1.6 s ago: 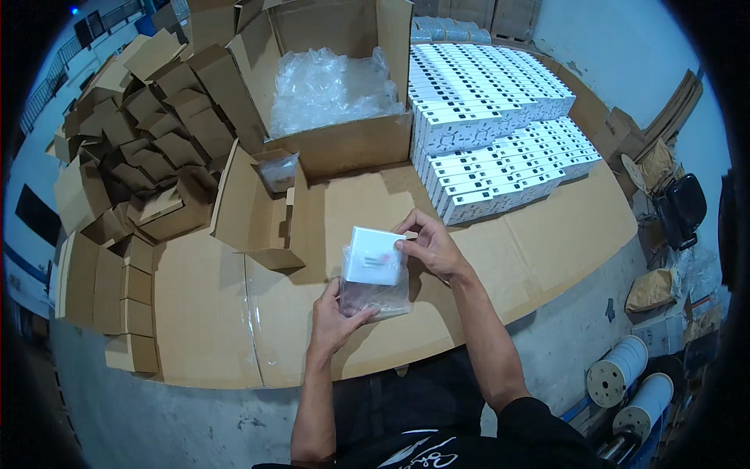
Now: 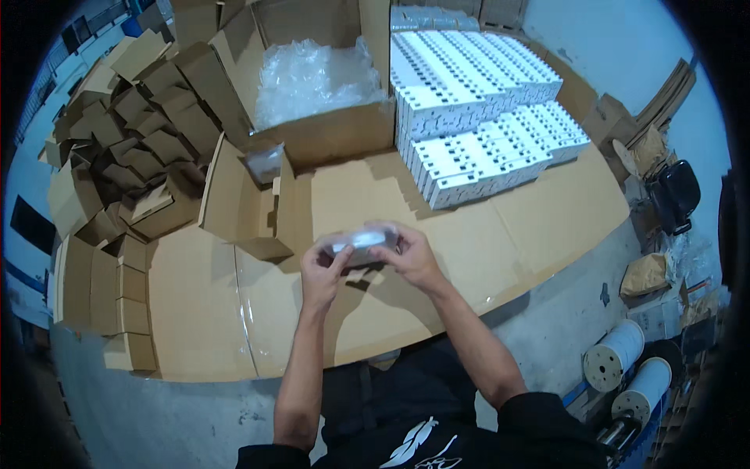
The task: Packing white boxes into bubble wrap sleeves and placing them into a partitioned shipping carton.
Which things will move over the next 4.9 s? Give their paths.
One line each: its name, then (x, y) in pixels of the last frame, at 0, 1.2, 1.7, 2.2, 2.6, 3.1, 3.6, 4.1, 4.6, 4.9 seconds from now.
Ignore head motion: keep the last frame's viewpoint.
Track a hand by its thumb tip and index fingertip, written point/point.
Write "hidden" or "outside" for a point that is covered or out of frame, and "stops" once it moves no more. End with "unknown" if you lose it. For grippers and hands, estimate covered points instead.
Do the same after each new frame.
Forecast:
small white box: (362, 245) (360, 245) (365, 248) (362, 245) (362, 246) (320, 168) (272, 148) (268, 158) (266, 171) (265, 166)
clear bubble wrap sleeve: (361, 247) (358, 246) (365, 250) (362, 249) (363, 248) (318, 170) (270, 150) (268, 159) (265, 172) (265, 166)
left hand: (350, 245)/(348, 235) (341, 231)/(324, 225) (364, 256)/(360, 234) (361, 252)/(355, 242) (362, 255)/(352, 242) (354, 293)/(338, 268) (356, 289)/(344, 267) (354, 288)/(342, 267) stops
right hand: (377, 239)/(370, 225) (381, 250)/(372, 234) (380, 250)/(373, 233) (383, 249)/(380, 231) (384, 246)/(375, 233) (342, 176)/(339, 161) (295, 147)/(291, 136) (293, 153)/(283, 144) (287, 164)/(282, 161) (289, 171)/(281, 147)

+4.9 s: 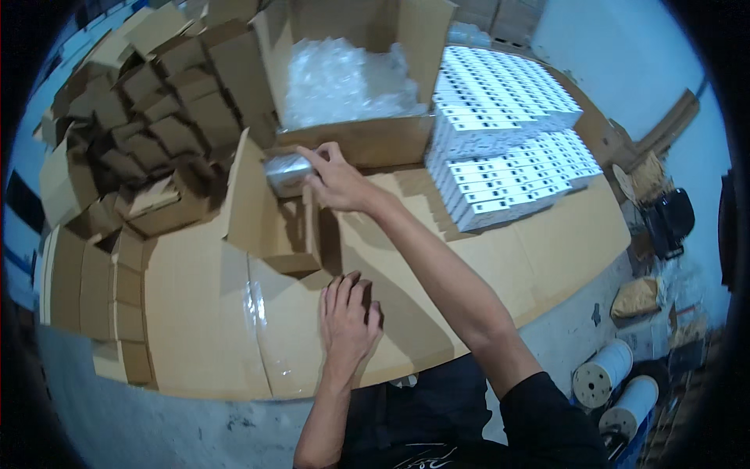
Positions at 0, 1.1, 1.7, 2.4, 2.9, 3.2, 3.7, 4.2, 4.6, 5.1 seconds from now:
small white box: hidden (529, 123) (518, 135) (529, 123) (541, 132) (566, 144) (481, 210) (394, 213) (399, 227) (403, 229)
left hand: (373, 305)/(367, 285) (354, 293)/(345, 280) (356, 295)/(348, 280) (356, 294)/(348, 279) (347, 300)/(338, 285) (354, 296)/(347, 280) (385, 275)/(380, 255) (374, 230)/(363, 203) (375, 244)/(369, 222) (378, 257)/(358, 221)
right hand: (313, 177)/(305, 150) (530, 136)/(532, 112) (527, 132)/(537, 117) (531, 121)/(538, 110) (544, 130)/(546, 123) (570, 145)/(573, 138) (485, 208)/(484, 194) (410, 228)/(413, 218) (411, 236)/(419, 228) (412, 246)/(424, 221)

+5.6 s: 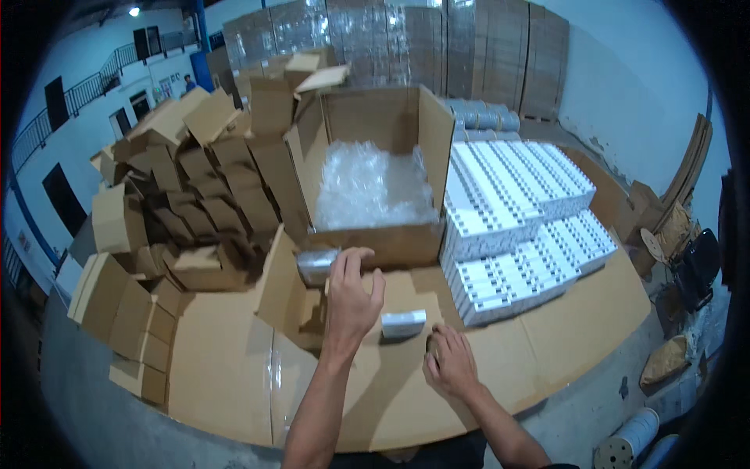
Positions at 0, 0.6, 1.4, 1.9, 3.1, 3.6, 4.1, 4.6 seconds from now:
clear bubble wrap sleeve: hidden (356, 157) (353, 117) (384, 320) (401, 386) (395, 389) (398, 390) (390, 386)
left hand: (374, 274)/(368, 254) (354, 156)/(343, 148) (349, 116)/(344, 118) (359, 311)/(373, 311) (367, 373)/(368, 374) (365, 360)/(371, 366) (370, 364)/(371, 363) (359, 363)/(368, 365)
right hand: (430, 357)/(434, 335) (425, 362)/(432, 340) (424, 358)/(430, 338) (436, 348)/(441, 331) (430, 360)/(429, 356) (418, 364)/(414, 371) (429, 357)/(425, 356) (418, 361)/(417, 371)

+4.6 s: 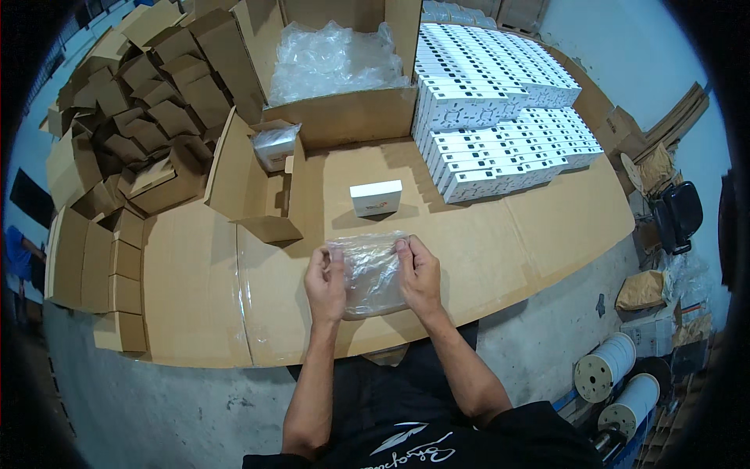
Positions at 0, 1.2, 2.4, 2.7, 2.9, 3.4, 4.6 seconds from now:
left hand: (332, 249)/(343, 252) (377, 285)/(368, 270) (375, 284)/(370, 274) (375, 286)/(371, 275) (375, 285)/(372, 275) (374, 281)/(367, 266) (390, 297)/(368, 265)
right hand: (399, 242)/(398, 255) (405, 240)/(399, 248) (379, 251)/(378, 235) (377, 249)/(375, 233) (383, 248)/(382, 237) (380, 257)/(380, 250) (387, 284)/(369, 266)

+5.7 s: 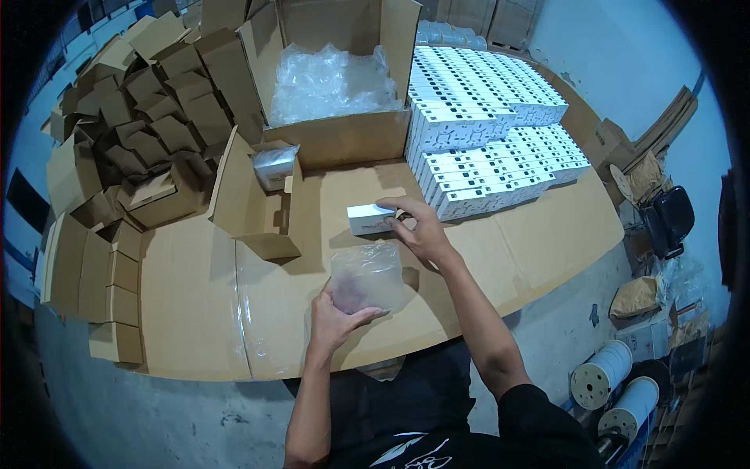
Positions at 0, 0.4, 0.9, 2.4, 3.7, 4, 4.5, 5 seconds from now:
small white box: (371, 218) (375, 204) (372, 236) (363, 270) (370, 274) (369, 270) (368, 267) (376, 270)
left hand: (381, 309)/(357, 279) (379, 310)/(355, 279) (377, 308)/(353, 277) (349, 266)/(347, 258) (356, 276)/(356, 273) (352, 259)/(343, 267) (348, 252)/(336, 246) (367, 273)/(368, 255)
right hand: (393, 226)/(381, 200) (400, 214)/(404, 204) (398, 228)/(402, 217) (380, 258)/(370, 256) (388, 272)/(386, 270) (385, 255)/(394, 260) (389, 273)/(381, 254) (386, 271)/(380, 253)

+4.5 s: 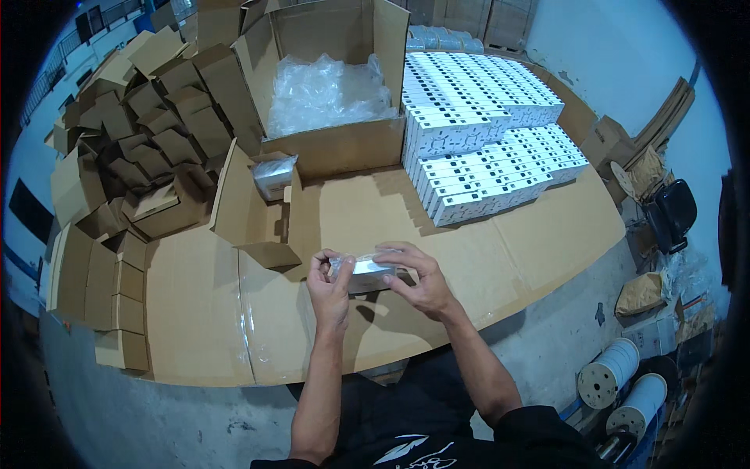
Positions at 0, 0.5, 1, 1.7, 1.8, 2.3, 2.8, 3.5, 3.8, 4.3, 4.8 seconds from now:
small white box: (368, 273) (376, 276) (370, 274) (330, 180) (304, 162) (278, 168) (273, 183) (275, 177) stops
clear bubble wrap sleeve: (366, 273) (373, 278) (369, 276) (329, 180) (303, 162) (276, 170) (272, 183) (275, 177) stops
left hand: (349, 258)/(337, 253) (367, 279)/(368, 261) (368, 275)/(365, 265) (363, 306)/(353, 284) (362, 306)/(353, 286) (363, 301)/(357, 285) (364, 301)/(357, 285) (358, 302)/(354, 287) (351, 306)/(347, 291) (353, 299)/(348, 287) (352, 298)/(348, 285)
right hand: (388, 279)/(380, 260) (386, 277)/(380, 259) (387, 270)/(382, 250) (359, 187)/(356, 176) (333, 170)/(329, 160) (302, 164)/(299, 157) (293, 183)/(283, 169) (308, 173)/(306, 155) (443, 126)/(443, 108) (503, 138)/(500, 116) (508, 137)/(506, 123)

